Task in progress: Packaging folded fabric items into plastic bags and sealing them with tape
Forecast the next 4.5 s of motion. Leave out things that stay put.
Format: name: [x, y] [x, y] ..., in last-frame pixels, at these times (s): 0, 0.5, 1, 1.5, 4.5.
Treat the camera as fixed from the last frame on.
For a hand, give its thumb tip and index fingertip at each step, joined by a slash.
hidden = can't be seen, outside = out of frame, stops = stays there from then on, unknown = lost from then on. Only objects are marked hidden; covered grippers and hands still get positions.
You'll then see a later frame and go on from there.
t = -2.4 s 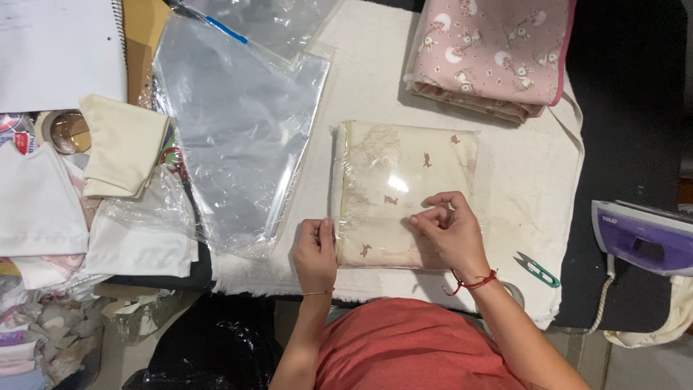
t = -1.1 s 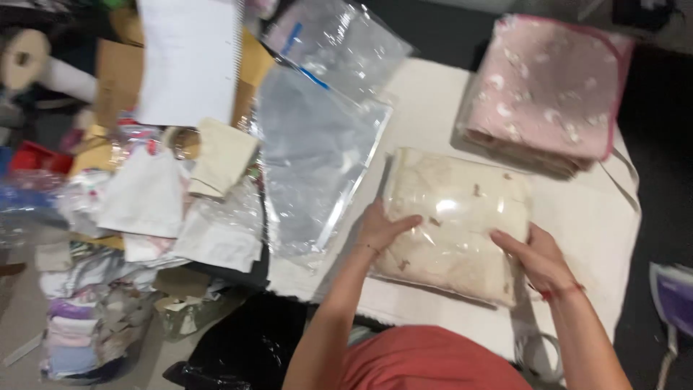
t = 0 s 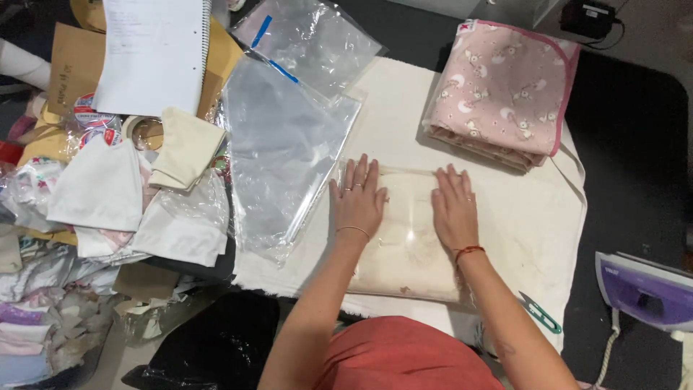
cream folded blanket in clear bag: [405, 232] [408, 237] [320, 210] [123, 142] [113, 137]
left hand: [385, 189]/[375, 162] [345, 235]/[345, 226] [232, 234]/[238, 224] [106, 189]/[114, 190] [375, 274]/[379, 271]
right hand: [435, 191]/[437, 172] [463, 246]/[462, 242] [393, 239]/[387, 215] [304, 220]/[309, 211] [513, 259]/[507, 253]

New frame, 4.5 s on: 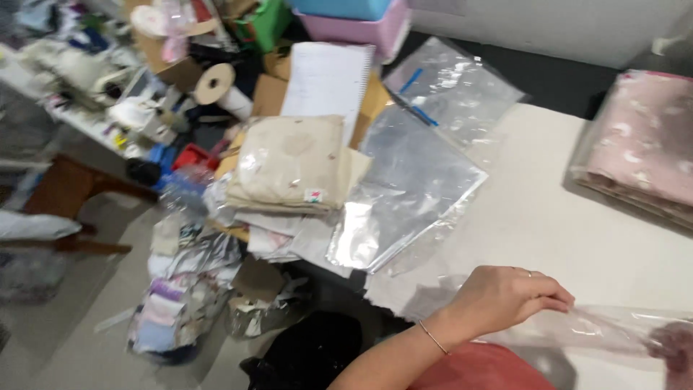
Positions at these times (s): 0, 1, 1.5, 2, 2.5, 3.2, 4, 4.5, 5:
pink bunny-print folded blanket: [644, 135] [644, 135] [644, 135] [644, 135] [644, 135] [644, 135] outside outside outside
clear plastic bag: [601, 330] [535, 277] [518, 268] [542, 276] [547, 249] [521, 209] [538, 198] [536, 194] [523, 193]
left hand: [563, 304]/[566, 302] [569, 212]/[560, 212] [590, 286]/[587, 275] [478, 237]/[459, 211] [487, 161]/[486, 152] [579, 307]/[559, 281] [555, 273]/[557, 281] [565, 278]/[556, 274] [511, 268]/[530, 272]
right hand: [681, 334]/[671, 326] [638, 301]/[634, 292] [619, 305]/[610, 299] [648, 312]/[645, 320] [643, 300]/[644, 304] outside outside outside outside

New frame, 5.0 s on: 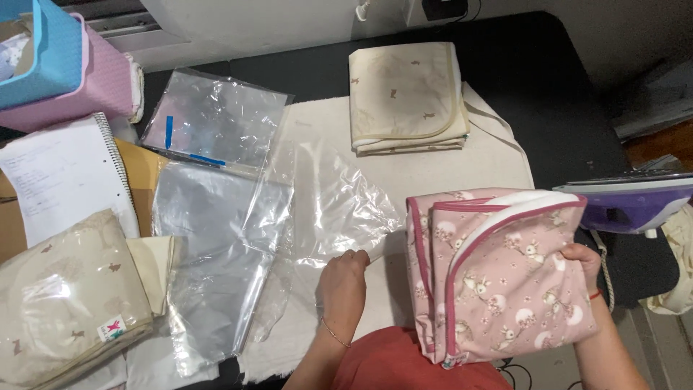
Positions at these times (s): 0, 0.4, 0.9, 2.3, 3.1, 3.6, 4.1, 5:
pink bunny-print folded blanket: [500, 275] [515, 284] [520, 281] [461, 287] [449, 276] [428, 278] [421, 287] [423, 278]
clear plastic bag: [323, 200] [324, 199] [332, 204] [339, 189] [323, 189] [332, 187] [333, 189] [339, 199]
left hand: [349, 272]/[364, 267] [342, 275]/[359, 257] [383, 275]/[376, 277] [377, 249]/[389, 239] [356, 253]/[377, 230] [353, 254]/[377, 223] [366, 246]/[391, 220] [373, 258]/[388, 248]
right hand: [559, 252]/[543, 239] [580, 270]/[562, 250] [591, 270]/[569, 245] [495, 249]/[480, 234] [467, 261]/[463, 218] [430, 248]/[431, 213] [399, 241]/[406, 220] [396, 218]/[417, 224]

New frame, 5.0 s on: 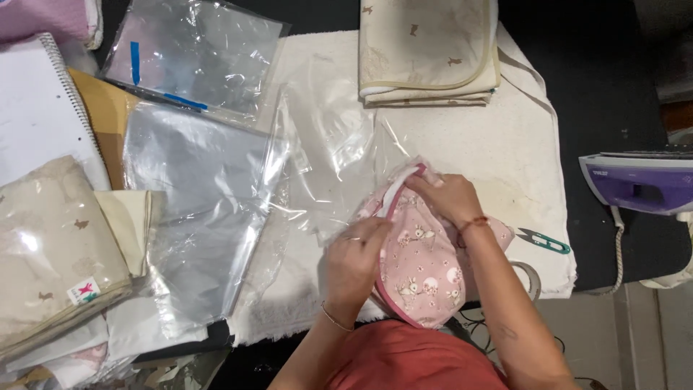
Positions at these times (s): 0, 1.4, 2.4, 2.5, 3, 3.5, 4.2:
pink bunny-print folded blanket: [424, 249] [407, 247] [393, 262] [394, 263] [404, 276] outside [347, 228]
clear plastic bag: [341, 163] [376, 211] [379, 220] [380, 224] [398, 258] outside [364, 266]
left hand: [377, 232]/[394, 222] [333, 258]/[330, 257] [318, 290]/[324, 300] [330, 318]/[326, 323] [310, 352]/[305, 368] outside [528, 175]/[542, 160]
right hand: [404, 186]/[425, 192] [449, 206]/[454, 184] [462, 257]/[457, 251] [468, 271]/[465, 266] [518, 291]/[518, 293] [636, 300]/[642, 312] outside

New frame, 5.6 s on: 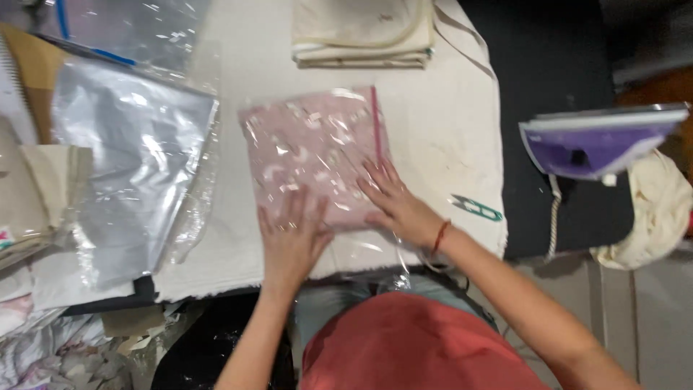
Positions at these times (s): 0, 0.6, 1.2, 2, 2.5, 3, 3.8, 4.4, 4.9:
pink bunny-print folded blanket: [316, 160] [343, 157] stops
clear plastic bag: [323, 179] [346, 175] stops
roll of clear tape: [437, 253] [441, 247] [461, 243] [438, 265] [440, 287] [430, 282] [423, 283] stops
left hand: [336, 232]/[327, 198] [417, 276]/[433, 259] [446, 271]/[450, 263] [412, 242]/[409, 252] [425, 247]/[435, 243] [427, 273]/[436, 264] [420, 285]/[417, 274] [415, 275]/[420, 270] [410, 256]/[415, 260]
right hand: [364, 220]/[354, 181] [468, 259]/[454, 243] [474, 263]/[462, 210] [477, 272]/[464, 229] [453, 291]/[440, 255] [428, 301]/[438, 252] [422, 317]/[424, 256] stops

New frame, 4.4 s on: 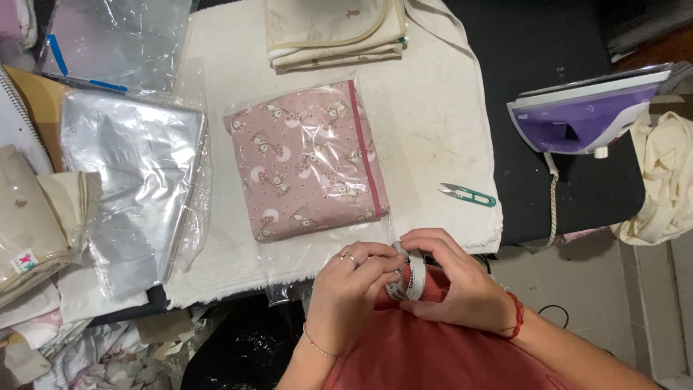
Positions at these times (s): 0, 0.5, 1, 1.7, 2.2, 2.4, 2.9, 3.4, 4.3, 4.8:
roll of clear tape: [406, 274] [403, 278] [403, 274] [407, 275] [414, 243] [422, 238] [419, 241] [417, 237] [417, 235] [422, 228]
green thread snips: [469, 195] [469, 195] [469, 195] [469, 195] [469, 195] [469, 195] [469, 187] [443, 227] [466, 184] [466, 184]
left hand: [393, 271]/[395, 265] [389, 253]/[393, 255] [390, 264]/[394, 252] [400, 253]/[399, 259] [411, 213]/[400, 213] [419, 197]/[413, 196] [422, 197]/[418, 190] [420, 199]/[415, 188] [406, 185]/[406, 178] [378, 193]/[366, 194]
right hand: [404, 306]/[401, 246] [403, 307]/[397, 248] [402, 305]/[400, 243] [416, 266]/[406, 240] [418, 249]/[428, 253] [431, 241]/[451, 260] [478, 190]/[473, 186] [448, 229]/[451, 241] [425, 223]/[423, 213] [385, 223]/[395, 187]

